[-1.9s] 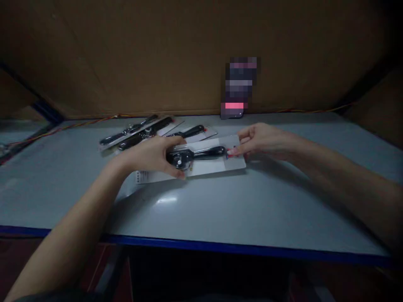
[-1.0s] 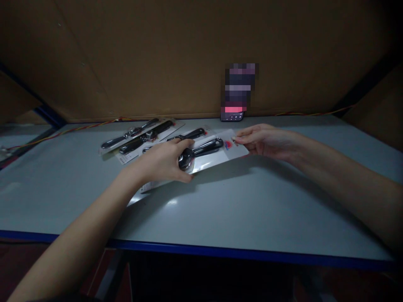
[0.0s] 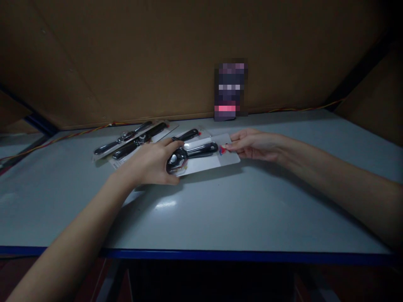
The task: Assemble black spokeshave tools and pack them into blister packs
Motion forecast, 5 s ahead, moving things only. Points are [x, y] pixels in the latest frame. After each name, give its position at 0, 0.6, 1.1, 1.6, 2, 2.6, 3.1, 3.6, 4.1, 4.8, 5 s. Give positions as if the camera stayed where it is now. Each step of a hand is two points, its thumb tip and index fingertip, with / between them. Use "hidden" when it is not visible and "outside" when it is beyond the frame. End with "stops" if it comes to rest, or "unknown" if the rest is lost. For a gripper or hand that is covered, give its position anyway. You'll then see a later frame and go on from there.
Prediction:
black spokeshave: [177, 158] [171, 157] [172, 157] [177, 151] [177, 151] [185, 163] [181, 158] [190, 150] [230, 138] [264, 117] [262, 119]
white printed backing card: [189, 162] [183, 162] [184, 162] [207, 146] [218, 138] [224, 134] [283, 138] [278, 142] stops
clear plastic blister: [181, 159] [176, 160] [177, 160] [179, 156] [178, 156] [185, 168] [182, 165] [189, 153] [185, 149] [255, 150] [256, 157]
spokeshave blade with black cap: hidden hidden hidden hidden hidden hidden hidden hidden [236, 140] [228, 144] [225, 146]
left hand: [177, 178]/[184, 144] [171, 176]/[181, 144] [171, 175]/[181, 144] [171, 173]/[175, 147] [171, 173]/[171, 147] [185, 185]/[184, 168] [183, 176]/[178, 168] [193, 164]/[191, 159] [196, 154]/[191, 154] [256, 136]/[233, 134] [243, 134]/[225, 133]
right hand: [224, 152]/[223, 149] [227, 151]/[218, 147] [225, 148]/[216, 145] unknown

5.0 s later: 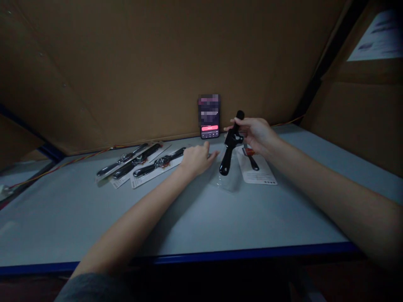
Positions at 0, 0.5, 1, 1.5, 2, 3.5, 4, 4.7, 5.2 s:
black spokeshave: [233, 140] [191, 166] [169, 163] [183, 177] [184, 183] stops
clear plastic blister: [228, 168] [228, 168] [222, 173] [238, 160] stops
spokeshave blade with black cap: [203, 163] [196, 167] [174, 159] [187, 175] hidden [187, 177] [187, 178] [186, 179] [187, 183]
left hand: [220, 152]/[208, 151] [199, 170]/[201, 162] [174, 157]/[177, 160] [183, 168]/[190, 168] [187, 175]/[195, 176] [183, 167]/[191, 168] [183, 167]/[191, 168] [185, 170]/[193, 173] [186, 171]/[195, 177]
right hand: [234, 121]/[233, 122] [201, 146]/[200, 149] [210, 189]/[210, 183] [184, 178]/[196, 176] [188, 184]/[191, 183] [197, 172]/[185, 175] [198, 173]/[185, 178] [198, 178]/[191, 182] [195, 182]/[188, 184]

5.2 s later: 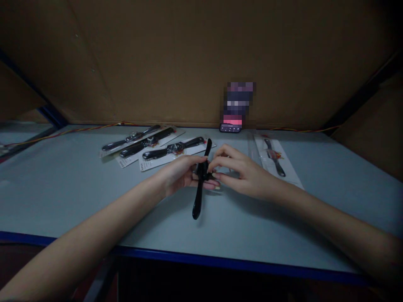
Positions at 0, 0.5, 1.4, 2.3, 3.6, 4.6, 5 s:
small silver screw: [210, 170] hidden hidden hidden [209, 167] [222, 165] [227, 164]
left hand: [208, 161]/[217, 170] [208, 161]/[217, 169] [210, 161]/[219, 172] [208, 158]/[219, 169] [206, 165]/[214, 169] [207, 167]/[217, 173] [210, 176]/[212, 169]
right hand: [218, 175]/[210, 176] [213, 174]/[208, 171] [219, 175]/[207, 172] [212, 175]/[210, 175] [212, 174]/[211, 166] [217, 181]/[212, 186] [227, 165]/[225, 165]

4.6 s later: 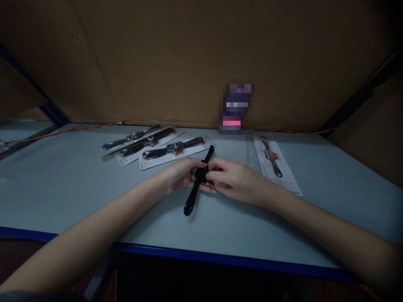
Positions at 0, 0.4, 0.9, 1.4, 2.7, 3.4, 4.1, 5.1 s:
black spokeshave: [200, 174] [199, 172] [201, 165] [204, 166] [193, 160] [197, 167] stops
spokeshave blade with black cap: [205, 176] [210, 172] [210, 164] [214, 168] [226, 173] stops
black spokeshave: [174, 148] [174, 148] [174, 148] [174, 148] [174, 148] [174, 148] [177, 147] [201, 136]
white printed backing card: [175, 153] [175, 153] [175, 153] [175, 153] [175, 153] [175, 153] [176, 154] [203, 146]
clear plastic blister: [174, 149] [174, 149] [174, 149] [174, 149] [174, 149] [174, 149] [177, 149] [205, 137]
left hand: [206, 167]/[216, 172] [209, 176]/[211, 168] [212, 170]/[213, 159] [215, 173]/[217, 162] [198, 159]/[196, 158] [203, 155]/[195, 151] [181, 159]/[173, 144] [193, 168]/[193, 136]
right hand: [216, 180]/[210, 186] [226, 165]/[224, 165] [211, 164]/[215, 166] [209, 164]/[212, 166] [226, 165]/[232, 163] [229, 151]/[232, 155] [228, 152]/[233, 158] [242, 129]/[234, 134]

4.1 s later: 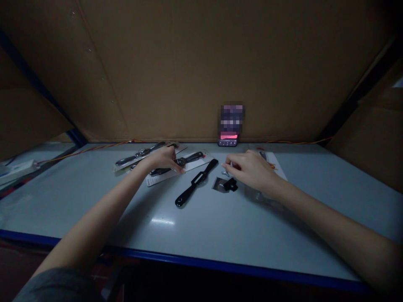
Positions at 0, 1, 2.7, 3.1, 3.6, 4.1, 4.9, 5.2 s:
black spokeshave: [179, 163] [189, 159] [178, 149] [176, 142] [180, 146] [182, 151] [202, 163] [250, 143]
white printed backing card: [179, 168] [198, 163] [274, 145] [281, 173] [311, 171] [287, 173] stops
clear plastic blister: [179, 164] [190, 160] [181, 150] [180, 145] [184, 148] [186, 154] [202, 170] [190, 168]
left hand: [184, 172]/[177, 158] [191, 181]/[192, 153] [180, 163]/[178, 157] [182, 153]/[180, 149] [188, 158]/[185, 154] [192, 163]/[187, 158] [208, 175]/[211, 171] [200, 168]/[196, 160]
right hand: [225, 165]/[230, 170] [232, 146]/[227, 150] [262, 134]/[261, 133] [268, 149]/[275, 133] [304, 152]/[309, 138] [268, 140]/[279, 141] [221, 154]/[221, 158] [258, 132]/[259, 135]

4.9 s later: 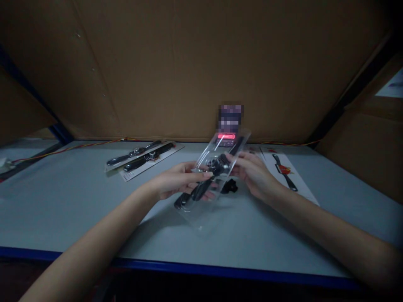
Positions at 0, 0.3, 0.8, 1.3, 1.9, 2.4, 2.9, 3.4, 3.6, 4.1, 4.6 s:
black spokeshave: [219, 166] [259, 144] [270, 136] [260, 141] [215, 163] [209, 165] [215, 168] [207, 165] stops
clear plastic blister: [213, 174] [197, 170] [267, 168] [260, 163] [260, 163] [260, 163] [260, 163] hidden hidden hidden hidden
left hand: [214, 177]/[214, 173] [204, 169]/[197, 160] [265, 164]/[257, 150] [253, 161]/[250, 156] [224, 180]/[222, 173] [207, 176]/[217, 155] [209, 179]/[219, 158] [213, 175]/[214, 169] stops
right hand: [224, 155]/[224, 159] [260, 133]/[261, 136] [276, 122]/[273, 126] [265, 127]/[263, 131] [228, 150]/[232, 162] [217, 169]/[213, 181] [218, 175]/[225, 183] [224, 166]/[216, 161] [220, 173]/[211, 164] [228, 170]/[215, 166] [228, 171]/[215, 169]

